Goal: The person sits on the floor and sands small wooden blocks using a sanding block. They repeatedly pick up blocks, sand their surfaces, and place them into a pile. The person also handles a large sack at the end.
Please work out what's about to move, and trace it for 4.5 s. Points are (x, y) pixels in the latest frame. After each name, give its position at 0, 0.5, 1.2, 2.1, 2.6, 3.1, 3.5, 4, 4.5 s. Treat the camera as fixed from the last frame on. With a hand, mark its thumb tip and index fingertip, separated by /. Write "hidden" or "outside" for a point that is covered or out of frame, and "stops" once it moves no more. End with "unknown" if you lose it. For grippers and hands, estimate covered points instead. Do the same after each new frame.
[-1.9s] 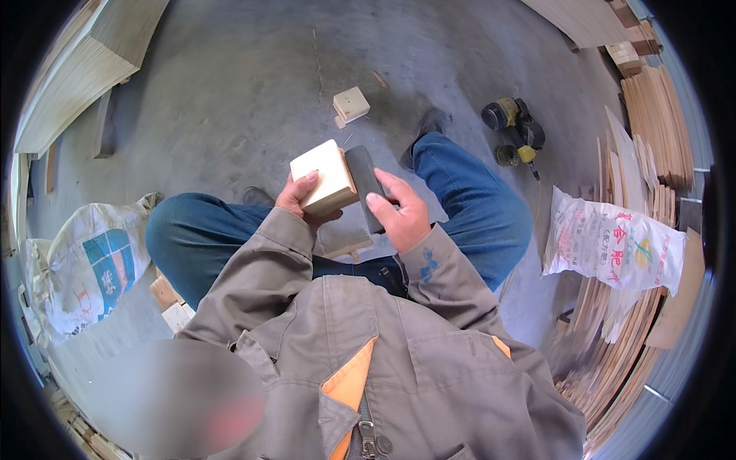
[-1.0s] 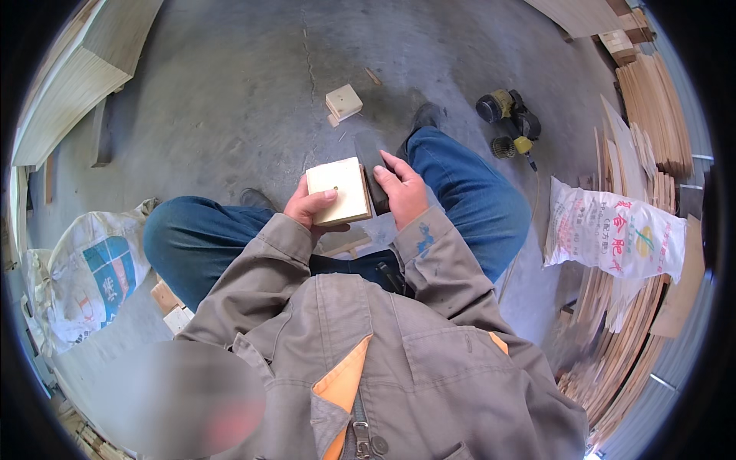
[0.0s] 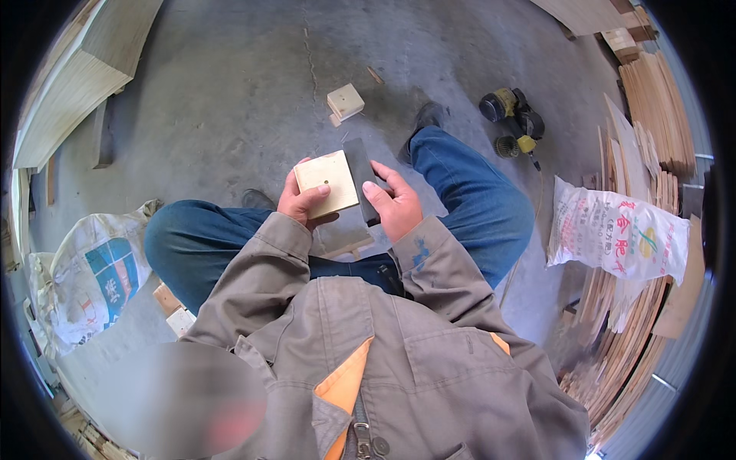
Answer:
square plywood block: (327, 185) (353, 215) (327, 188) (322, 183) (331, 193) (333, 196) (314, 182) (306, 181) (304, 180)
dark gray sanding block: (362, 181) (381, 166) (365, 173) (361, 167) (369, 165) (368, 163) (352, 174) (346, 182) (345, 184)
left hand: (329, 192)/(315, 163) (347, 228)/(337, 165) (303, 173)/(317, 164) (317, 179)/(323, 173) (324, 185)/(332, 175) (331, 188)/(336, 179) (312, 174)/(316, 176) (304, 170)/(310, 174) (302, 168)/(309, 173)
right hand: (367, 186)/(370, 164) (395, 165)/(390, 152) (372, 177)/(369, 159) (364, 184)/(371, 156) (369, 181)/(377, 152) (369, 180)/(377, 151) (357, 196)/(362, 162) (351, 203)/(355, 166) (353, 206)/(355, 169)

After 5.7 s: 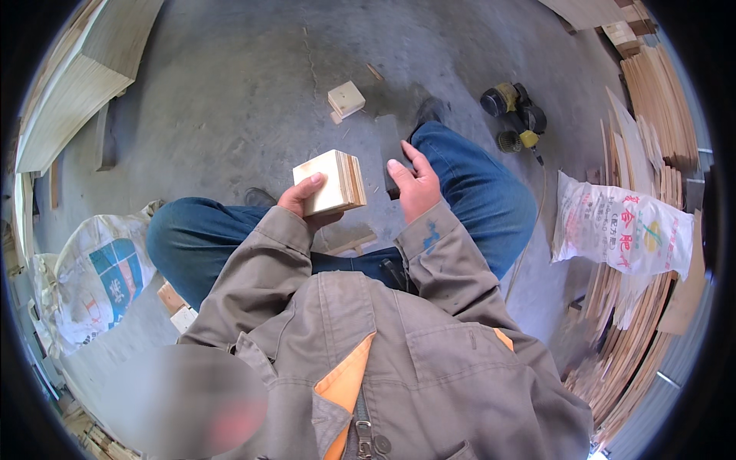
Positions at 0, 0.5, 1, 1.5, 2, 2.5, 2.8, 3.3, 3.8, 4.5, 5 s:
square plywood block: (329, 183) (303, 173) (351, 211) (342, 198) (342, 203) (342, 197) (339, 206) (343, 204) (350, 212) stops
dark gray sanding block: (389, 155) (353, 177) (389, 157) (376, 164) (362, 182) (368, 179) (343, 181) (364, 180) stops
left hand: (320, 176)/(330, 174) (296, 163)/(302, 163) (350, 214)/(355, 187) (348, 210)/(332, 166) (348, 218)/(330, 172) (345, 213)/(323, 166) (350, 217)/(330, 171) (347, 219)/(332, 170) (352, 226)/(340, 175) stops
right hand: (390, 163)/(398, 143) (357, 197)/(360, 166) (391, 161)/(395, 145) (386, 180)/(386, 153) (372, 197)/(369, 173) (376, 193)/(374, 170) (366, 199)/(357, 169) (384, 199)/(372, 169) stops

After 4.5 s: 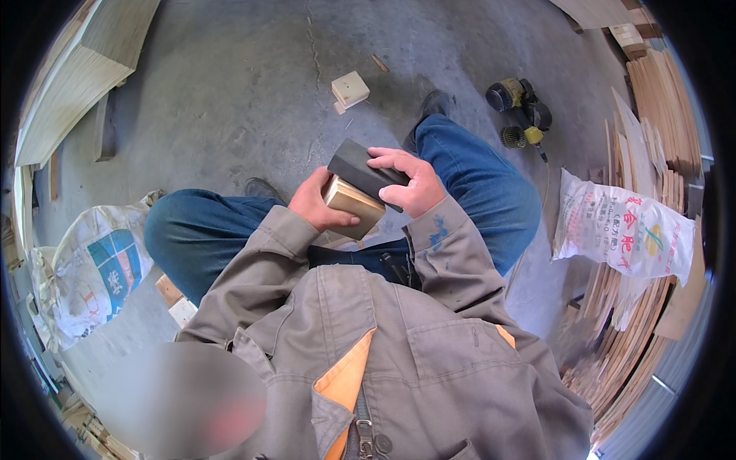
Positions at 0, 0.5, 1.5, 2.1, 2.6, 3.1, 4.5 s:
dark gray sanding block: (367, 174) (369, 174) (382, 166) (381, 167) (379, 167) (375, 176) (374, 171)
left hand: (355, 221)/(345, 172) (355, 221)/(344, 170) (358, 206)/(328, 161) (360, 210)/(331, 156) (358, 208)/(339, 166) (348, 203)/(346, 168) (340, 195)/(341, 163)
right hand: (390, 192)/(374, 165) (393, 193)/(376, 164) (398, 182)/(390, 155) (398, 183)/(389, 155) (398, 184)/(388, 156) (395, 190)/(382, 165) (392, 186)/(380, 161)

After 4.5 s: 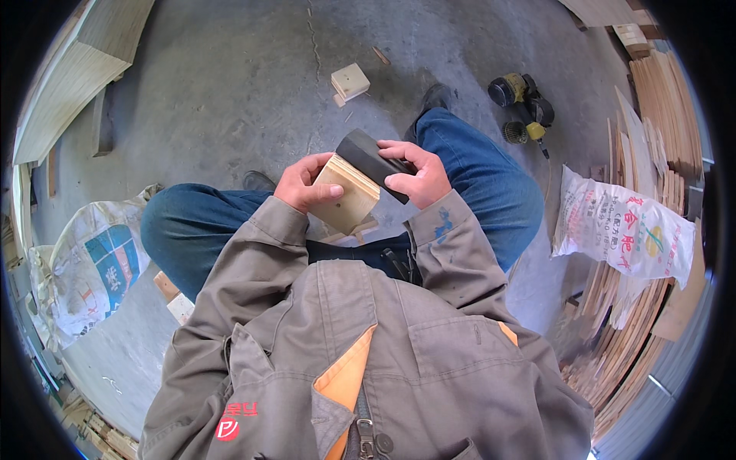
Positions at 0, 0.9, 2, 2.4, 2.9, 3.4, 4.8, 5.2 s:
dark gray sanding block: (374, 166) (371, 166) (356, 168) (371, 164) (357, 167) (372, 163) (360, 166) (364, 164)
left hand: (339, 190)/(340, 157) (344, 192)/(341, 161) (351, 201)/(343, 164) (346, 189)/(336, 157) (352, 204)/(341, 164) (346, 192)/(339, 161) (348, 198)/(337, 166) (349, 198)/(338, 165)
right hand: (392, 180)/(380, 155) (388, 181)/(376, 156) (377, 184)/(364, 159) (386, 178)/(377, 155) (378, 184)/(364, 159) (385, 177)/(378, 154) (379, 181)/(367, 158) (380, 180)/(371, 156)

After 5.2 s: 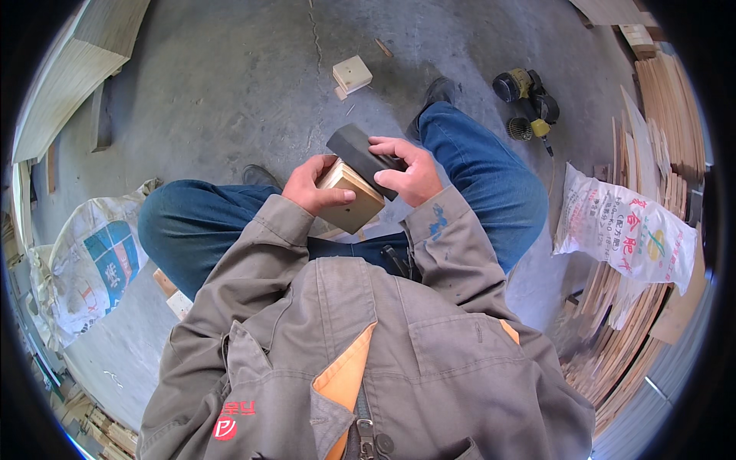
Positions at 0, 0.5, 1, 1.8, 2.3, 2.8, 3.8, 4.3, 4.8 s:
square plywood block: (348, 197) (348, 200) (349, 198) (344, 190) (337, 175) (322, 161) (312, 147) (267, 134) (88, 280)
dark gray sanding block: (366, 161) (360, 165) (363, 161) (365, 162) (386, 147) (386, 145) (402, 143) (404, 139) (410, 136)
left hand: (350, 196)/(339, 160) (349, 196)/(337, 160) (348, 196)/(338, 160) (342, 185)/(335, 154) (327, 165)/(323, 145) (299, 149)/(310, 139) (280, 138)/(299, 132) (223, 139)/(265, 130) (75, 300)/(84, 276)
right hand: (382, 177)/(373, 152) (379, 180)/(366, 156) (380, 179)/(369, 154) (383, 177)/(374, 152) (397, 160)/(393, 133) (400, 162)/(391, 132) (411, 149)/(410, 130) (417, 146)/(413, 126) (428, 142)/(418, 125)

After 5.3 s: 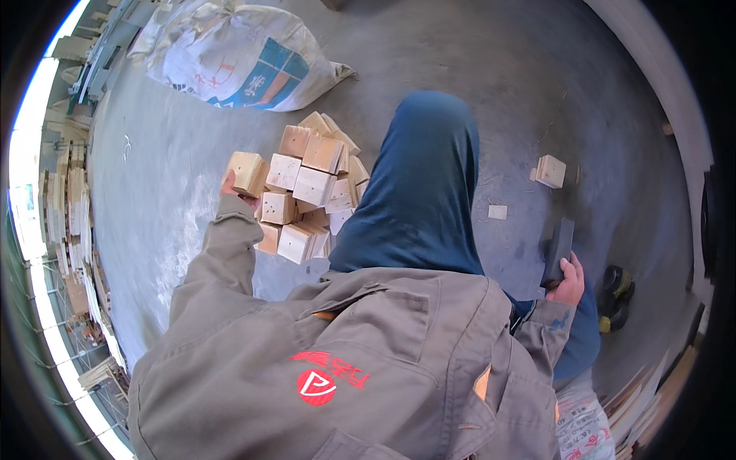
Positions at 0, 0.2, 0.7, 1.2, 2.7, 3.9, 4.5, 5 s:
square plywood block: (247, 174) (230, 188) (237, 197) (258, 209) hidden hidden hidden hidden
dark gray sanding block: (558, 253) (557, 254) (553, 256) (551, 258) (592, 274) (595, 265) (585, 265) (554, 232)
square plywood block: (551, 171) (551, 171) (551, 171) (551, 171) (551, 171) (544, 171) (546, 113) (524, 202)
left hand: (228, 169)/(241, 175) (212, 186)/(226, 190) (225, 198)/(229, 199) (243, 201)/(238, 205) (538, 132)/(540, 91) (542, 171)/(544, 151) (540, 117)/(534, 99) (518, 194)/(513, 172)
right hand: (566, 261)/(568, 249) (564, 261)/(567, 250) (560, 261)/(564, 250) (559, 262)/(563, 252) (596, 282)/(593, 264) (603, 280)/(589, 266) (587, 272)/(590, 256) (557, 235)/(560, 222)

